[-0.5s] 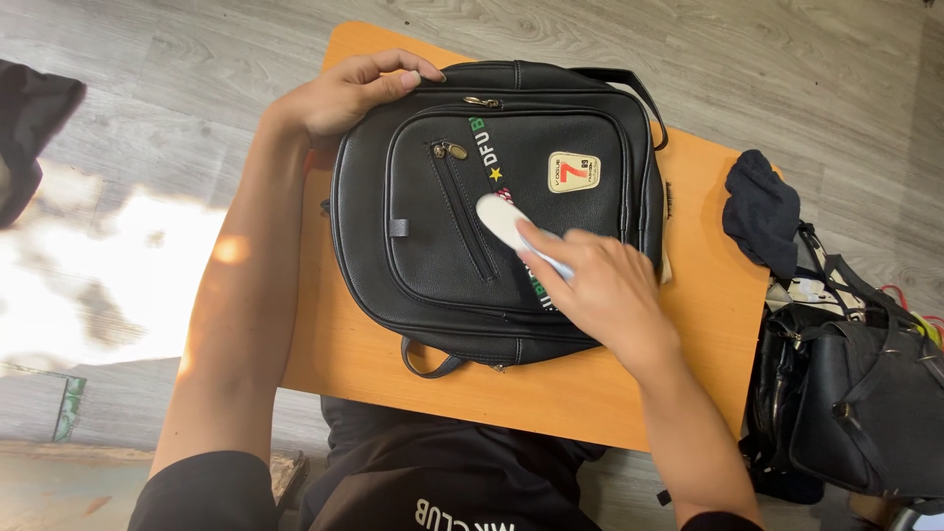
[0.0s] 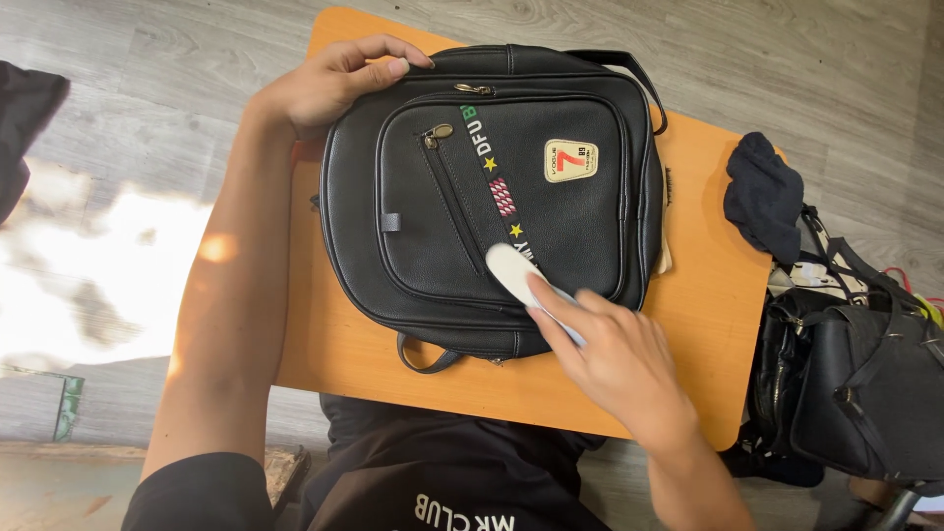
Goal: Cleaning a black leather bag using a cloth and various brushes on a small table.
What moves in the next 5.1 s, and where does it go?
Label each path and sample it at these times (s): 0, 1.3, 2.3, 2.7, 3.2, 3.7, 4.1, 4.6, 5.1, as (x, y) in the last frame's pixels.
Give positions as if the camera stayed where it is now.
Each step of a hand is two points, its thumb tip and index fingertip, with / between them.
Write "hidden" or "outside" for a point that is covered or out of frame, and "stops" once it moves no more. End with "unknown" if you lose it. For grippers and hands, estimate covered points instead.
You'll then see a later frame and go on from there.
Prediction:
white-handled brush with black bristles: (533, 291) (530, 177) (574, 236) (598, 149) (505, 153) (668, 232) (715, 238) (679, 246) (679, 246)
dark cloth: (764, 196) (764, 196) (764, 196) (764, 196) (764, 196) (764, 196) (764, 196) (768, 160) (491, 132)
left hand: (404, 65)/(423, 65) (406, 71)/(425, 66) (407, 65)/(426, 60) (403, 68)/(425, 66) (405, 70)/(427, 65) (412, 65)/(430, 61) (407, 67)/(427, 61) (402, 63)/(422, 60) (411, 123)/(421, 68)
right hand: (540, 323)/(531, 275) (533, 209)/(529, 171) (574, 265)/(571, 223) (590, 169)/(597, 136) (506, 182)/(505, 141) (652, 266)/(665, 225) (683, 264)/(732, 220) (758, 177)/(793, 140) (483, 147)/(489, 121)

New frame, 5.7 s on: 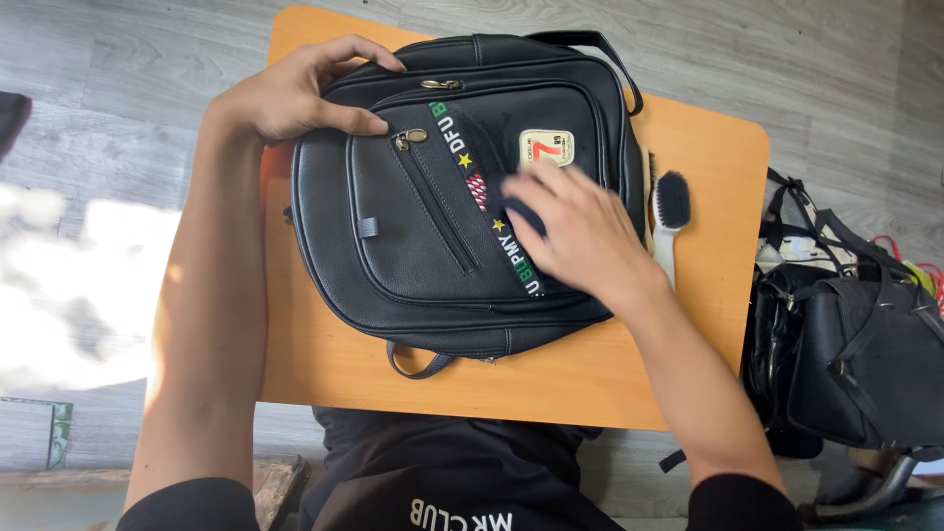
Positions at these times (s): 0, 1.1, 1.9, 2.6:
dark cloth: (528, 211) (536, 118) (490, 175) (475, 131)
right hand: (513, 213)/(509, 192) (532, 115)/(539, 99) (488, 185)/(481, 159) (473, 131)/(473, 110)

